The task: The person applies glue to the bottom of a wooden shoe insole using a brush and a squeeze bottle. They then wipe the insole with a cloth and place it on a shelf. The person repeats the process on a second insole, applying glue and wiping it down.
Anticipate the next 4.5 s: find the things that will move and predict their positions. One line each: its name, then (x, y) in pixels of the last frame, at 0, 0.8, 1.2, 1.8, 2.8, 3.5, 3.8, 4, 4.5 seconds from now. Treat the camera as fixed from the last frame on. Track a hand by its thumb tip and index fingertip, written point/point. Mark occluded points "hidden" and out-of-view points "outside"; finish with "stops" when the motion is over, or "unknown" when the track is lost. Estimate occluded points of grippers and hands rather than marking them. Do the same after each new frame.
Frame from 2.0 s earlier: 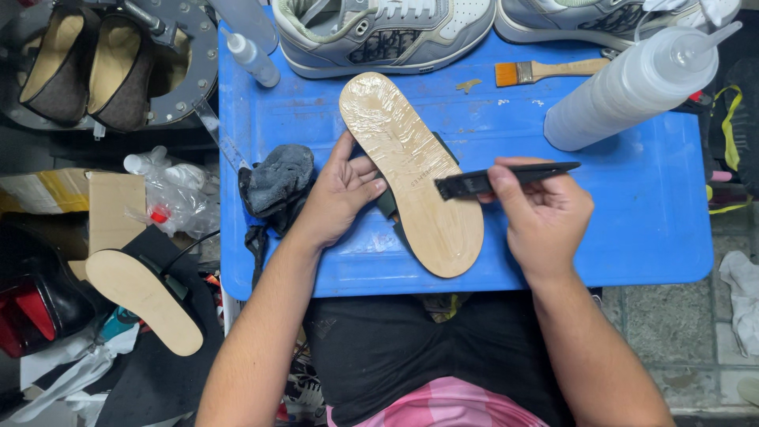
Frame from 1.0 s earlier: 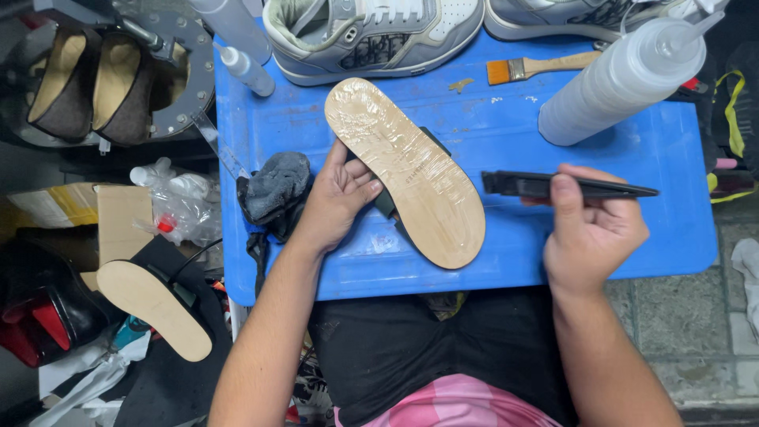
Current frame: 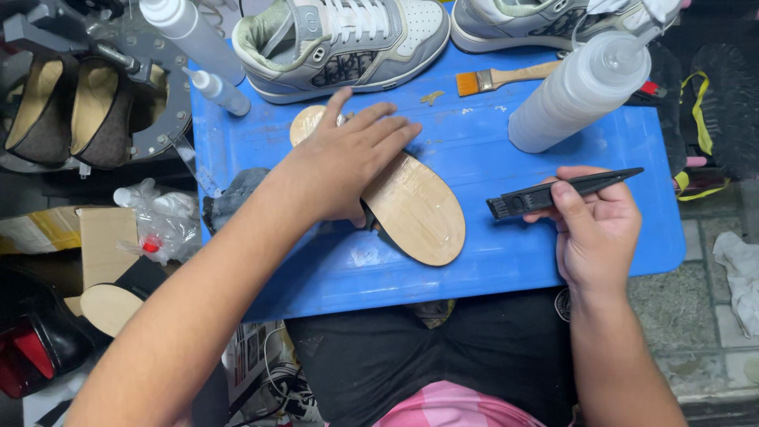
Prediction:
tan-soled sandal with dark green strap: (389, 187) (418, 200) (418, 201) (415, 205) (412, 207) (412, 196) stops
black glue brush: (560, 193) (531, 197) (555, 182) (560, 190) (568, 184) (585, 195) (573, 191) (563, 190) (551, 187)
left hand: (354, 221)/(422, 122) (397, 240)/(452, 131) (399, 240)/(451, 131) (402, 247)/(429, 132) (409, 252)/(396, 139) (425, 246)/(377, 134) (430, 243)/(377, 140) (432, 239)/(375, 139) (434, 234)/(362, 141)
right hand: (562, 185)/(566, 170) (528, 195)/(536, 179) (541, 181)/(553, 164) (548, 190)/(560, 171) (555, 179)/(570, 167) (580, 184)/(596, 188) (564, 176)/(580, 182) (560, 176)/(577, 184) (551, 172)/(563, 180)

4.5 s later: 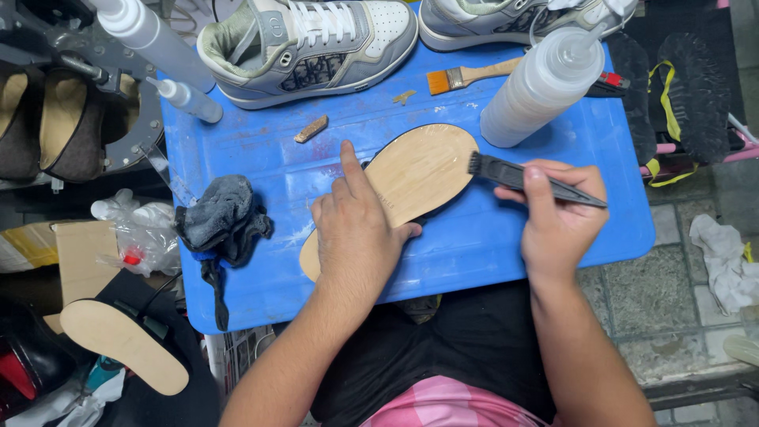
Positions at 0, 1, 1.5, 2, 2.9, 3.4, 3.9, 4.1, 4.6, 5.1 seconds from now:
tan-soled sandal with dark green strap: (394, 193) (392, 190) (390, 191) (377, 198) stops
black glue brush: (535, 183) (477, 155) (459, 157) (412, 218) (438, 161) (352, 246) (441, 163) (440, 181) (485, 150) (486, 157)
left hand: (420, 235)/(340, 144) (423, 232)/(333, 142) (411, 241)/(338, 142) (352, 321)/(284, 196) (352, 272)/(299, 225) (355, 271)/(285, 215) (351, 271)/(302, 222) (351, 271)/(300, 221) (348, 276)/(296, 226) (311, 257)/(295, 186)
right hand: (534, 168)/(547, 175) (467, 161)/(481, 147) (449, 157)/(461, 150) (408, 221)/(411, 209) (415, 163)/(424, 152) (350, 250)/(351, 233) (430, 159)/(431, 148) (425, 183)/(428, 167) (470, 159)/(478, 135) (485, 169)/(479, 138)

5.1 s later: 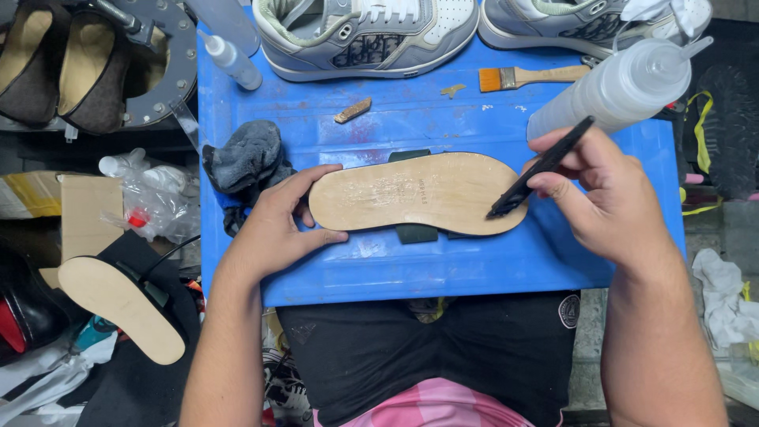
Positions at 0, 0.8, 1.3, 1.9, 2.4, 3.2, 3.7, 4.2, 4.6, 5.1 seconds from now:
tan-soled sandal with dark green strap: (417, 193) (423, 192) (418, 201) (421, 214) (420, 203) (432, 210) (434, 214) (431, 206) stops
black glue brush: (542, 167) (546, 180) (617, 161) (525, 199) (482, 231) (544, 239) (475, 281) (499, 256) (498, 226) (472, 252)
left hand: (346, 242)/(340, 168) (347, 235)/(339, 153) (354, 260)/(324, 199) (374, 289)/(330, 241) (374, 279)/(334, 221) (367, 263)/(337, 203) (364, 265)/(340, 206) (372, 274)/(340, 209) stops
right hand: (538, 179)/(538, 148) (553, 182)/(536, 170) (604, 167)/(634, 150) (520, 202)/(535, 198) (465, 237)/(478, 228) (535, 238)/(557, 233) (477, 284)/(489, 272) (489, 262)/(501, 253) (482, 238)/(493, 227) (468, 254)/(477, 242)

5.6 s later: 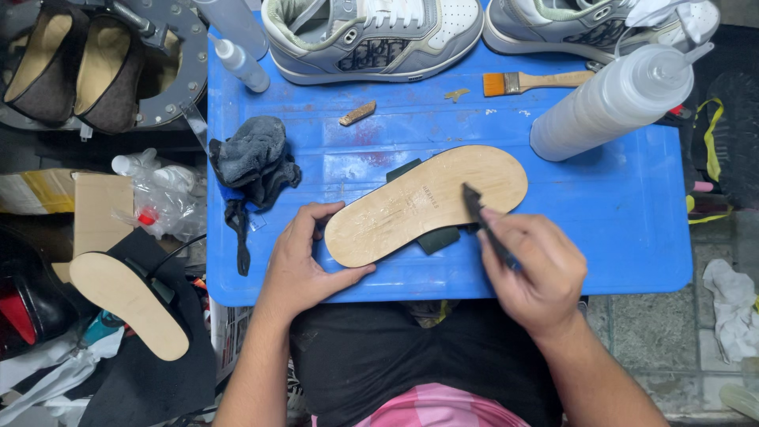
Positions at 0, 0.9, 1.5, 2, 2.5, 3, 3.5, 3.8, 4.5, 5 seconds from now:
tan-soled sandal with dark green strap: (425, 202) (422, 203) (419, 204) (423, 229) (458, 220) (419, 227) (266, 261) (33, 357) (103, 379) (59, 370)
black glue brush: (490, 228) (531, 212) (425, 230) (573, 234) (585, 244) (596, 253) (605, 260) (556, 271) (291, 339) (291, 326)
left hand: (372, 270)/(340, 207) (378, 280)/(325, 186) (378, 272)/(313, 188) (409, 286)/(352, 184) (458, 232)/(459, 153) (430, 266)/(385, 146) (327, 317)/(154, 194) (124, 357)/outside (151, 381)/(16, 367) (107, 352)/outside
right hand: (499, 226)/(506, 210) (542, 215)/(560, 217) (437, 232)/(443, 209) (604, 239)/(591, 233) (610, 224)/(593, 224) (634, 237)/(614, 236) (631, 238)/(614, 243) (575, 252)/(565, 232) (301, 336)/(286, 320) (296, 325)/(283, 308)

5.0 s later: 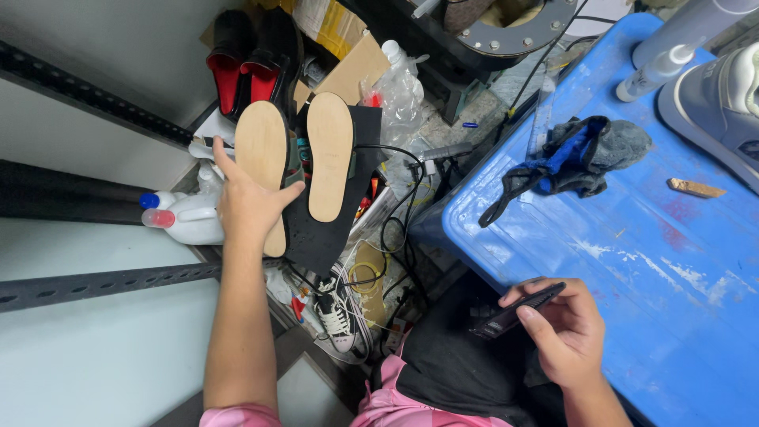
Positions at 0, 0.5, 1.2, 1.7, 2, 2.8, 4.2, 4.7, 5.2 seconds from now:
tan-soled sandal with dark green strap: (266, 172) (269, 148) (274, 147) (292, 146) (299, 148) (303, 146) stops
tan-soled sandal with dark green strap: (331, 155) (331, 155) (336, 157) (355, 166) (353, 171) (354, 173) (361, 168) (351, 166) (354, 166)
black glue brush: (517, 310) (372, 199) (360, 198) (367, 211) (367, 217) (376, 210) (384, 210) (391, 205) (389, 201)
left hand: (300, 189)/(211, 135) (298, 165)/(226, 117) (302, 164)/(232, 118) (319, 169)/(255, 118) (324, 171)/(262, 121) (322, 172)/(264, 120) (366, 216)/(316, 169) (361, 207)/(307, 164) (362, 206)/(311, 164)
right hand: (519, 311)/(527, 291) (361, 201)/(358, 200) (365, 174)/(356, 169) (375, 191)/(364, 174) (382, 193)/(374, 180) (373, 202)/(377, 188) (379, 209)/(381, 191) stops

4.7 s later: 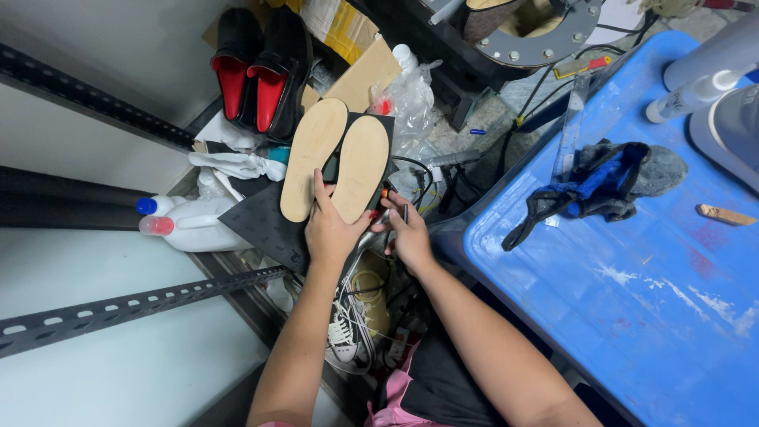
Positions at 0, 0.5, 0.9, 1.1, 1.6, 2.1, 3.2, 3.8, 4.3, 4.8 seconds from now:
black glue brush: (400, 211) (398, 208) (427, 259) (570, 287) outside outside outside outside outside outside
grey, black and blue cloth: (611, 180) (611, 180) (611, 180) (611, 180) (598, 162) (635, 259) (641, 296) (634, 295) (639, 316) (642, 323)
left hand: (369, 214)/(313, 170) (371, 214)/(318, 170) (357, 202)/(337, 182) (363, 196)/(363, 191) (663, 178)/(734, 145) (735, 234)/(725, 211) outside outside outside outside
right hand: (394, 211)/(391, 194) (390, 213)/(387, 195) (441, 239)/(424, 242) (641, 304)/(592, 266) outside outside outside outside outside outside

